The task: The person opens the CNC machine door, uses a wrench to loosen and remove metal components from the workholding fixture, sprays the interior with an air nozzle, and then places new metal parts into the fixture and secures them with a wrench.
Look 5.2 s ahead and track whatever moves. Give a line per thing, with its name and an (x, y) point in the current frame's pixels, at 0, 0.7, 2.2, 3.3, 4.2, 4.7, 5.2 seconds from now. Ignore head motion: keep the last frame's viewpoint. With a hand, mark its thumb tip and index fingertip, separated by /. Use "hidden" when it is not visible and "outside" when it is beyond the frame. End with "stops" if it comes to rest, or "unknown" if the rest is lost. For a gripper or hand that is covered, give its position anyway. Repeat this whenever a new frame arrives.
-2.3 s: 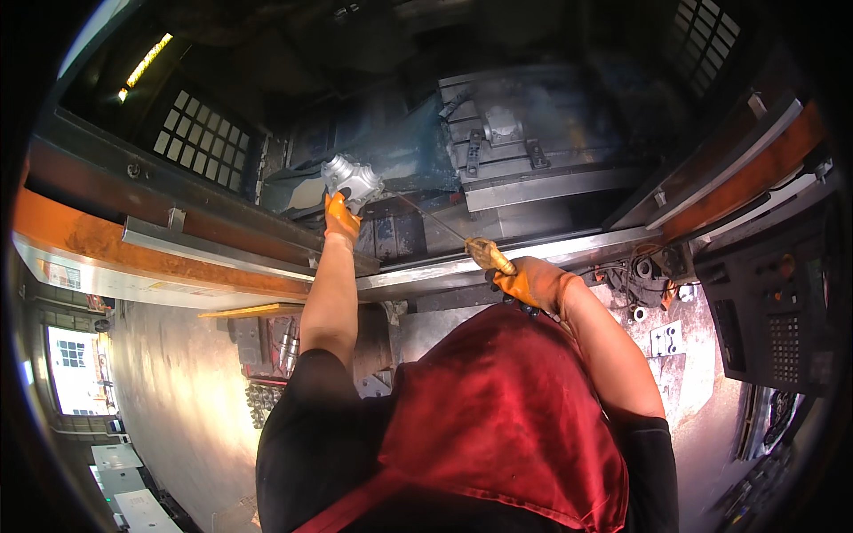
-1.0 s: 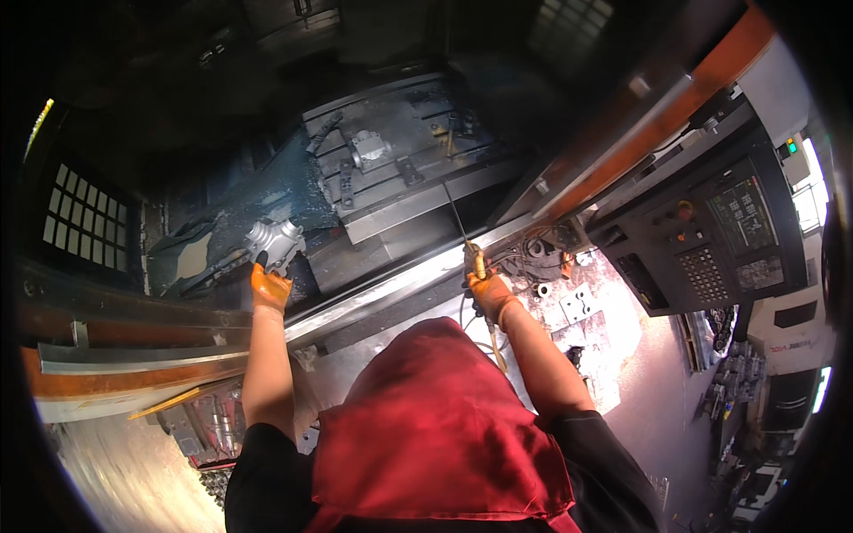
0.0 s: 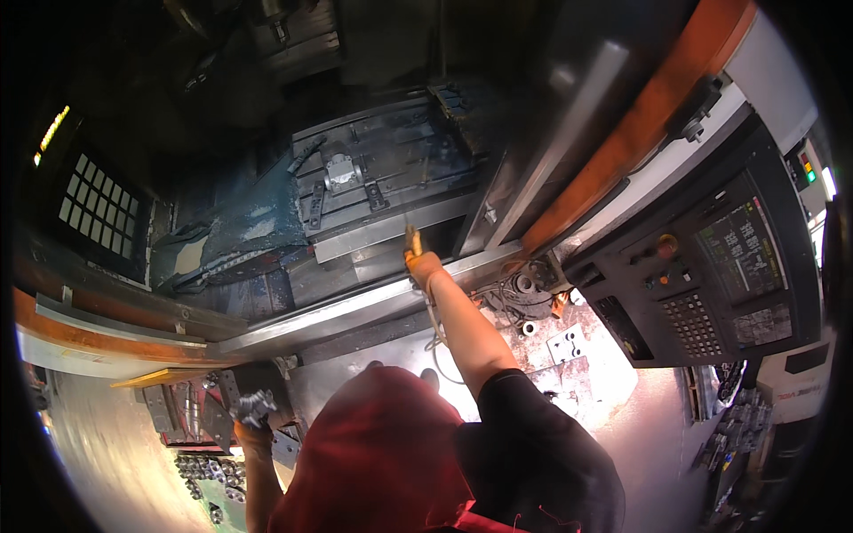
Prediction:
yellow air blow gun: (413, 241) (415, 253) (481, 186) hidden hidden hidden hidden
aluminium housing casting: (255, 408) (287, 433) (364, 185) (425, 149) hidden hidden hidden
left hand: (258, 407)/(261, 401) (269, 428)/(271, 422) (379, 245)/(367, 218) (372, 149)/(380, 126) (377, 170)/(384, 144) (376, 167)/(382, 147) unknown
right hand: (402, 253)/(412, 263) (408, 268)/(414, 280) (365, 207)/(377, 202) (392, 133)/(391, 132) (406, 150)/(408, 149) stops

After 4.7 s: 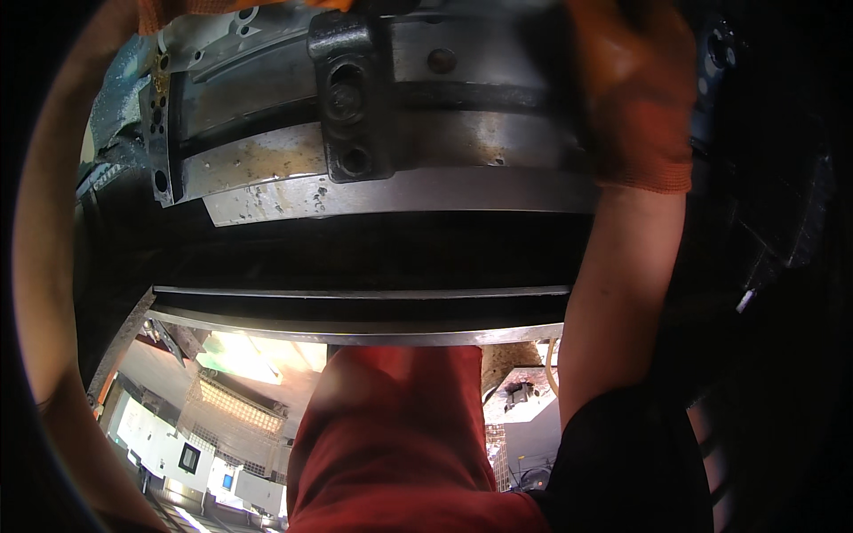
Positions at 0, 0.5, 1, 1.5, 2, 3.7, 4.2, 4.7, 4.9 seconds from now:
aluminium housing casting: hidden hidden hidden hidden hidden (343, 383) (255, 491) (204, 500) (166, 482)
aluminium housing casting: hidden hidden hidden hidden hidden (331, 348) (268, 476) outside outside
right hand: outside outside outside outside outside (335, 352)/(337, 345) (265, 473)/(240, 474) outside outside

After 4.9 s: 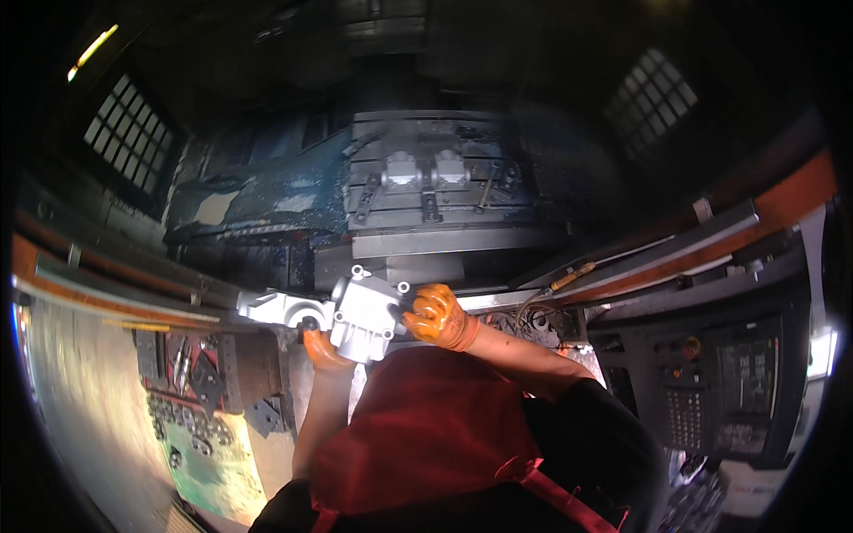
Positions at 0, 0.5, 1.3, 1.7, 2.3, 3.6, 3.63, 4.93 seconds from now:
yellow air blow gun: (570, 277) (570, 277) (592, 301) (622, 285) (440, 414) (371, 211) (370, 208) (523, 322)
aluminium housing casting: (284, 310) (265, 277) (243, 287) (231, 294) (260, 272) (249, 342) (248, 343) (283, 303)
aluminium housing casting: (368, 314) (326, 305) (299, 289) (290, 316) (317, 306) (297, 372) (294, 372) (339, 340)
left hand: (314, 315)/(333, 299) (319, 281)/(326, 263) (308, 269)/(326, 251) (257, 311)/(287, 291) (273, 288)/(303, 279) (261, 355)/(283, 352) (259, 356)/(281, 352) (303, 314)/(331, 313)
right hand: (407, 314)/(408, 319) (544, 271)/(537, 283) (539, 267)/(532, 279) (551, 260)/(558, 263) (486, 412)/(478, 406) (399, 210)/(397, 226) (398, 209)/(398, 225) (509, 313)/(512, 319)

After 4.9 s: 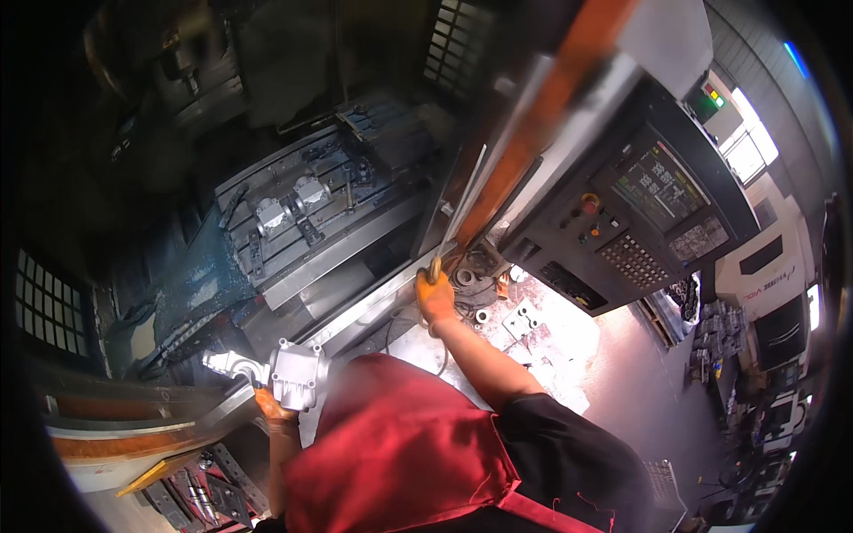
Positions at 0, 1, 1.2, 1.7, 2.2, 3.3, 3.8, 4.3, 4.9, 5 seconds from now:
yellow air blow gun: (435, 268) (445, 226) stops
aluminium housing casting: (235, 366) (255, 279) (255, 272) (261, 197) (246, 220) (249, 221) (253, 219) (258, 187) (266, 195) (266, 197)
aluminium housing casting: (297, 373) (312, 271) (325, 196) (298, 163) (299, 174) (298, 177) hidden hidden hidden hidden
left hand: (255, 367)/(277, 354) (268, 283)/(279, 275) (253, 273)/(259, 264) (246, 209)/(253, 212) (252, 221)/(253, 224) (251, 222)/(252, 225) (255, 221)/(253, 223) (265, 202)/(259, 207) (276, 217)/(267, 211) (276, 217)/(266, 210)
right hand: (421, 270)/(428, 274) (336, 265)/(324, 247) (338, 189)/(343, 174) (305, 154)/(313, 149) (301, 156)/(309, 152) (292, 151)/(297, 135) (285, 160)/(290, 142) (257, 176)/(262, 161) stops

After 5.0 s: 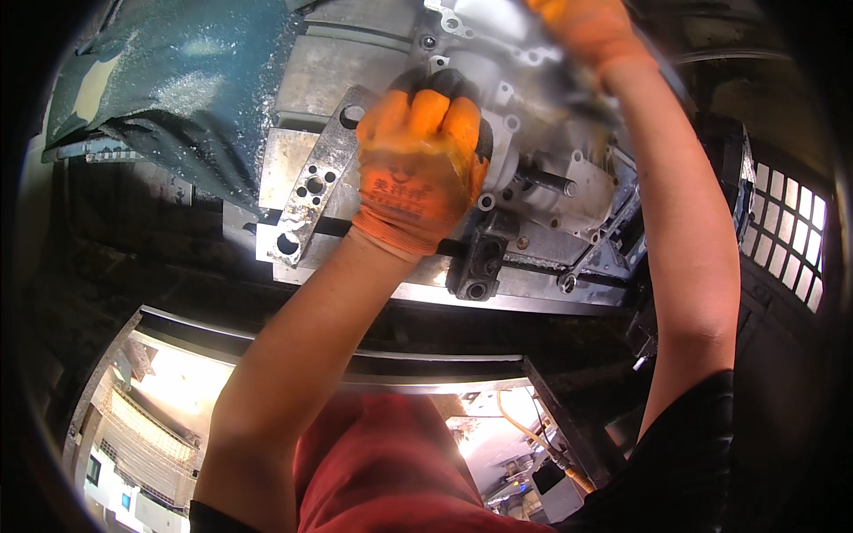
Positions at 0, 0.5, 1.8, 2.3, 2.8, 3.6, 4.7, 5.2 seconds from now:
aluminium housing casting: (493, 27) (487, 5) stops
steel clamp bar with holes: (317, 181) (317, 181) (321, 175) (580, 199) (670, 211) (692, 87) (692, 96) (578, 184)
left hand: (469, 147)/(471, 103) (471, 141)/(472, 93) (320, 225)/(298, 175) (507, 197)/(553, 151) (547, 202)/(584, 135) (468, 132)/(470, 68) (471, 132)/(478, 62) (467, 195)/(494, 90)
right hand: outside outside (588, 256)/(610, 220) (595, 241)/(630, 188) (756, 204)/(754, 183) (755, 65)/(743, 67) (758, 115)/(745, 99) (664, 210)/(654, 186)

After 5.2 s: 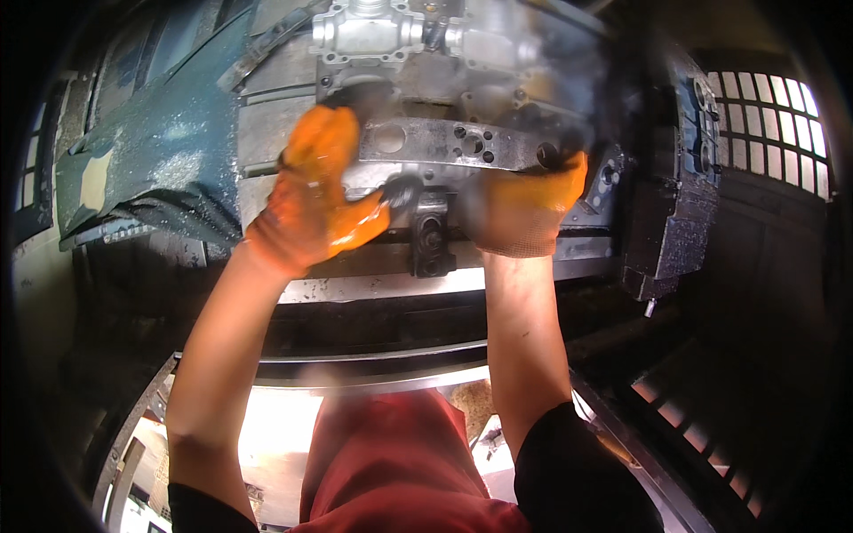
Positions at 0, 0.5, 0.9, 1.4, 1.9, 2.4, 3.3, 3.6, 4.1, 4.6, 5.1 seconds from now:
steel clamp bar with holes: (469, 144) (451, 137) (440, 146) (438, 146) (412, 140) (438, 147) (428, 148) (445, 147) (437, 146) (444, 148) (434, 149)
left hand: (370, 184)/(357, 102) (353, 162)/(360, 119) (359, 176)/(356, 134) (340, 182)/(328, 126) (338, 174)/(320, 120) (360, 180)/(349, 130) (373, 168)/(369, 124) (370, 172)/(361, 122) (365, 174)/(356, 135) stops
right hand: (572, 135)/(549, 116) (511, 173)/(538, 126) (494, 177)/(517, 132) (509, 180)/(538, 130) (556, 205)/(572, 192) (506, 164)/(502, 132) (449, 157)/(464, 138) (411, 231)/(428, 222) (421, 237)/(429, 200) (409, 304)/(401, 258) (447, 239)/(443, 208)

